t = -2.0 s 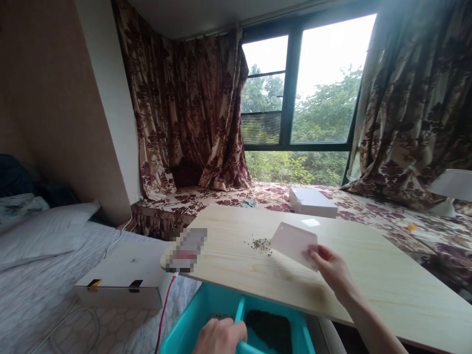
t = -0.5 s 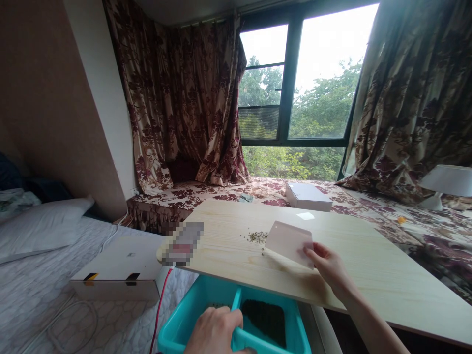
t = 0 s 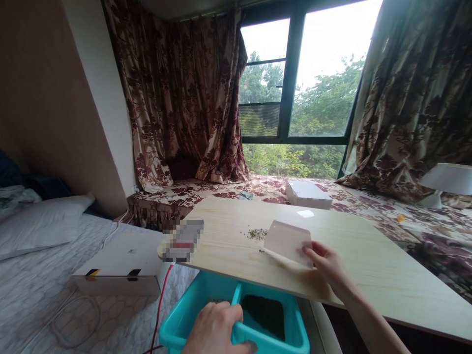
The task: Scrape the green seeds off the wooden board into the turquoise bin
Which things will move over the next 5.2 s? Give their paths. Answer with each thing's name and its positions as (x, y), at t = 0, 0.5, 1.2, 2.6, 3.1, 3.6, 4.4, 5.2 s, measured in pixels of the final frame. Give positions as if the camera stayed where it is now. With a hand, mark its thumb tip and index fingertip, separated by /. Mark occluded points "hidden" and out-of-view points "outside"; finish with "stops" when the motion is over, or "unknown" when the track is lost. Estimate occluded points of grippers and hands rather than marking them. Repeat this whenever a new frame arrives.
translucent white plastic scraper: (288, 243) (283, 243) (286, 247) (282, 242) (284, 243) (280, 246) (276, 239) (289, 234)
turquoise two-compartment bin: (235, 315) (233, 315) (233, 312) hidden hidden hidden (256, 314) (233, 312)
right hand: (303, 246)/(300, 244) (298, 244)/(295, 244) (301, 248)/(299, 248) (296, 245)/(293, 244) (298, 246)/(294, 244) (291, 251)/(289, 249) (288, 243)/(287, 243) (304, 237)/(301, 235)

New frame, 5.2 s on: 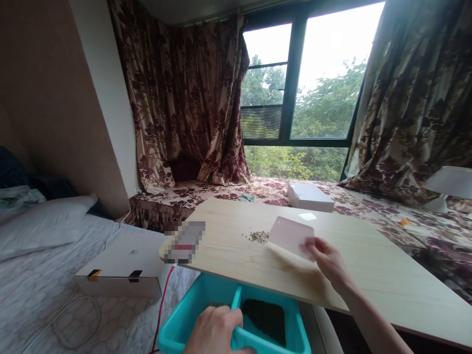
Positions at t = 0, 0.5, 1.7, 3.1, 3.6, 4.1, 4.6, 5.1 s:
translucent white plastic scraper: (291, 237) (290, 237) (289, 242) (283, 246) (273, 256) (290, 240) (286, 237) (290, 240)
turquoise two-compartment bin: (235, 317) (233, 318) (233, 320) (219, 315) (222, 317) (238, 320) stops
left hand: (244, 353)/(239, 336) (242, 353)/(237, 337) (242, 349)/(237, 337) (228, 333)/(223, 330) (231, 336)/(225, 333) (247, 351)/(242, 334) stops
right hand: (307, 240)/(304, 239) (305, 241)/(301, 240) (304, 246)/(300, 244) (296, 249)/(293, 250) (288, 259)/(286, 260) (305, 245)/(301, 244) (301, 242)/(297, 240) (305, 246)/(302, 244)

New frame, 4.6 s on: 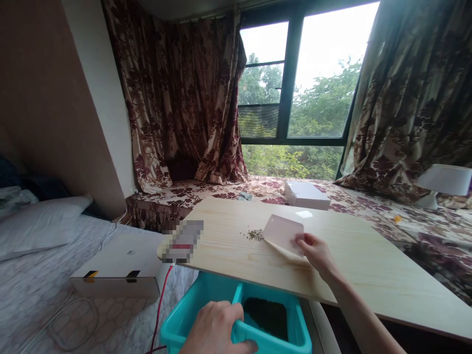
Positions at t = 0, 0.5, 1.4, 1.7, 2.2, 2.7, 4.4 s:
translucent white plastic scraper: (283, 234) (287, 237) (283, 238) (280, 239) (285, 241) (269, 237) (282, 234)
turquoise two-compartment bin: (236, 315) (235, 315) (234, 316) (233, 316) (231, 315) (222, 316) (239, 312)
left hand: (243, 343)/(240, 330) (244, 342)/(239, 329) (243, 342)/(238, 332) (243, 340)/(238, 331) (240, 340)/(236, 330) (230, 331)/(221, 331) (245, 338)/(241, 333)
right hand: (297, 239)/(293, 237) (302, 242)/(298, 241) (299, 242)/(294, 240) (295, 242)/(291, 241) (299, 245)/(296, 245) (283, 240)/(281, 240) (296, 237)/(292, 237)

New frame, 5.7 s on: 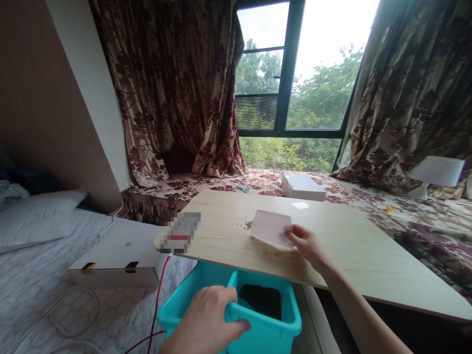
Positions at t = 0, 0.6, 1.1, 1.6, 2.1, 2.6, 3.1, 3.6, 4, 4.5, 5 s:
translucent white plastic scraper: (271, 229) (286, 234) (284, 231) (271, 254) (277, 231) (258, 238) (289, 223) (280, 226) (277, 227) (282, 231) (278, 230)
turquoise two-compartment bin: (229, 302) (238, 307) (268, 313) (267, 314) (265, 313) (264, 311) (234, 306) (231, 306) (223, 304) stops
left hand: (239, 322)/(233, 315) (248, 333)/(242, 321) (290, 351)/(273, 330) (288, 351)/(273, 326) (288, 351)/(271, 326) (285, 343)/(271, 325) (243, 327)/(237, 320) (240, 328)/(234, 321) (230, 321)/(222, 319) (231, 323)/(226, 317) (230, 319)/(225, 315)
right hand: (284, 229)/(282, 230) (301, 238)/(298, 237) (297, 235)/(295, 233) (288, 253)/(284, 251) (289, 235)/(286, 233) (272, 242)/(271, 243) (301, 227)/(299, 226) (293, 228)/(290, 227) (292, 229)/(289, 229) stops

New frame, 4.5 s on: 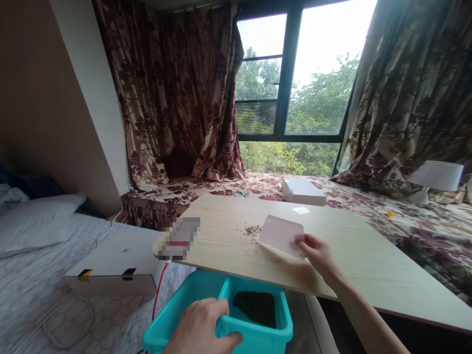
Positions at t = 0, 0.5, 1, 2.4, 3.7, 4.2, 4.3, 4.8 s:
translucent white plastic scraper: (282, 236) (278, 234) (279, 237) (280, 233) (274, 235) (275, 231) (274, 231) (270, 232)
right hand: (294, 238)/(292, 238) (292, 237)/(289, 236) (293, 239)/(290, 239) (294, 235)/(291, 234) (288, 238)/(284, 236) (289, 235)/(285, 233) (288, 235)/(284, 233) (284, 235)/(280, 235)

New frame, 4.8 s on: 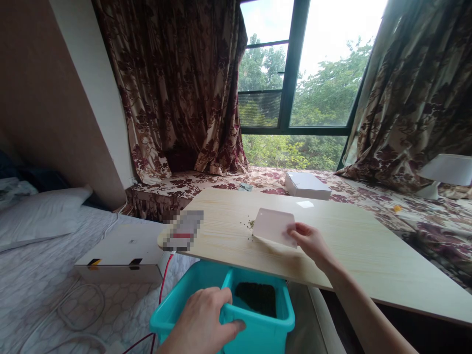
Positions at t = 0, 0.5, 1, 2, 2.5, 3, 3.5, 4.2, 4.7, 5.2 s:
translucent white plastic scraper: (274, 226) (277, 227) (265, 230) (284, 230) (276, 242) (281, 227) (271, 228) (279, 228) (267, 224) (273, 229)
turquoise two-compartment bin: (224, 301) (224, 301) (216, 303) (253, 303) (270, 303) (241, 303) (226, 303) (222, 304) (217, 305) (216, 305)
right hand: (289, 230)/(285, 229) (291, 231)/(287, 230) (280, 233)/(277, 233) (298, 233)/(294, 233) (289, 245)/(287, 245) (296, 232)/(293, 232) (287, 231)/(283, 230) (293, 233)/(289, 232) (282, 230)/(277, 229) (287, 234)/(283, 233)

